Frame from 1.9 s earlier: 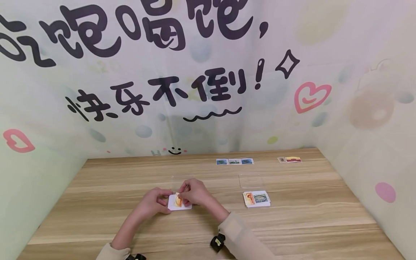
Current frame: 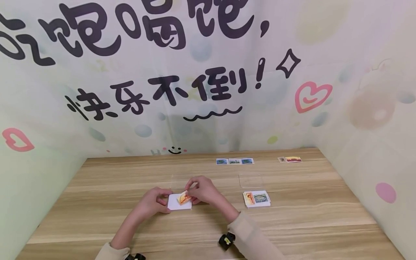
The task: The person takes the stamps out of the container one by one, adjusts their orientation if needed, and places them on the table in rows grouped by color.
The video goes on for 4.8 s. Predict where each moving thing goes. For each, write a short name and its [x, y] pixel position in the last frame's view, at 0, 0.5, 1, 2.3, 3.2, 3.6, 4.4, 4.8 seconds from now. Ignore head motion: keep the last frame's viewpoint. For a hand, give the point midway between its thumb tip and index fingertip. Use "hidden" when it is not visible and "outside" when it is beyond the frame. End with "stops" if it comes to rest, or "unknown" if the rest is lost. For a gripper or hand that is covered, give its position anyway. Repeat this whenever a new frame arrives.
orange and yellow stamp: [184, 198] [186, 197] [187, 195] [194, 185] [197, 183] [199, 180] [205, 176] [208, 174]
right hand: [185, 193] [187, 192] [189, 190] [197, 181] [200, 178] [202, 176] [207, 172] [210, 170]

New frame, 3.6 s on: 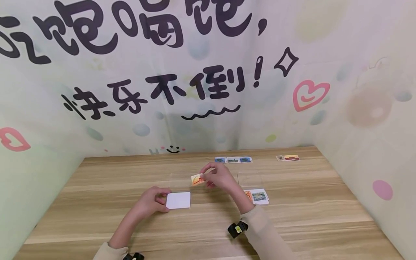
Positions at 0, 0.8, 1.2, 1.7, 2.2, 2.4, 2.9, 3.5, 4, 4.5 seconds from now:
orange and yellow stamp: [198, 179] [203, 175] [206, 172] [210, 170] [213, 167] [215, 166] [218, 165] [223, 162] [226, 161] [230, 159]
right hand: [200, 175] [206, 171] [208, 169] [212, 166] [216, 164] [218, 164] [221, 162] [226, 160] [229, 158] [233, 157]

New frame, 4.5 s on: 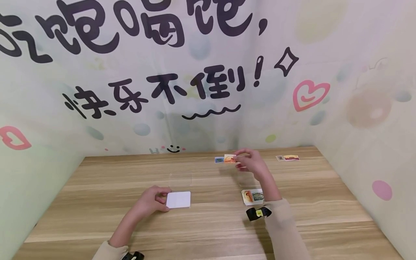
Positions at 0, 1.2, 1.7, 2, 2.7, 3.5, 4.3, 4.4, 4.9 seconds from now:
orange and yellow stamp: [231, 159] [238, 158] [241, 158] [242, 158] [247, 158] [253, 156] [259, 156] [259, 156] [263, 156]
right hand: [233, 156] [240, 156] [243, 156] [245, 156] [250, 155] [255, 155] [261, 154] [263, 154] [266, 154]

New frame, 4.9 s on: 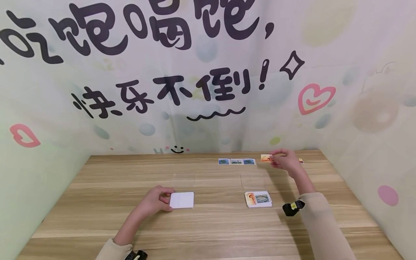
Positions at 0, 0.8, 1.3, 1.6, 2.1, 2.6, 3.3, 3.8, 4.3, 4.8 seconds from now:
orange and yellow stamp: [266, 158] [270, 158] [273, 158] [273, 159] [275, 160] stops
right hand: [270, 156] [273, 156] [275, 156] [276, 156] [277, 157] stops

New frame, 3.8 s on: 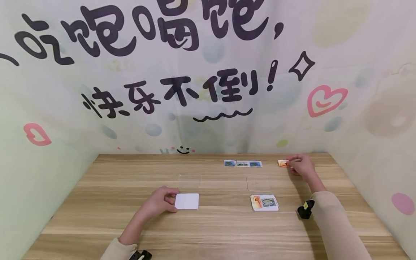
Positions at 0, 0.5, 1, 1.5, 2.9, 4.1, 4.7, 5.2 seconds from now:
left hand: [179, 202] [179, 202] [178, 202] [179, 202] [190, 193] [213, 190] [229, 192] [238, 196]
right hand: [287, 162] [286, 162] [286, 163] [286, 163] [288, 162] [281, 169] [278, 176] [278, 180]

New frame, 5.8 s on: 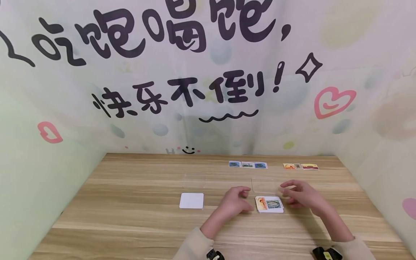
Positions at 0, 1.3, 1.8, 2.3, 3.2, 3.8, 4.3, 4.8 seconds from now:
right hand: [281, 188] [278, 198] [278, 201] [278, 201] [279, 201] [280, 199] [281, 197] [281, 195]

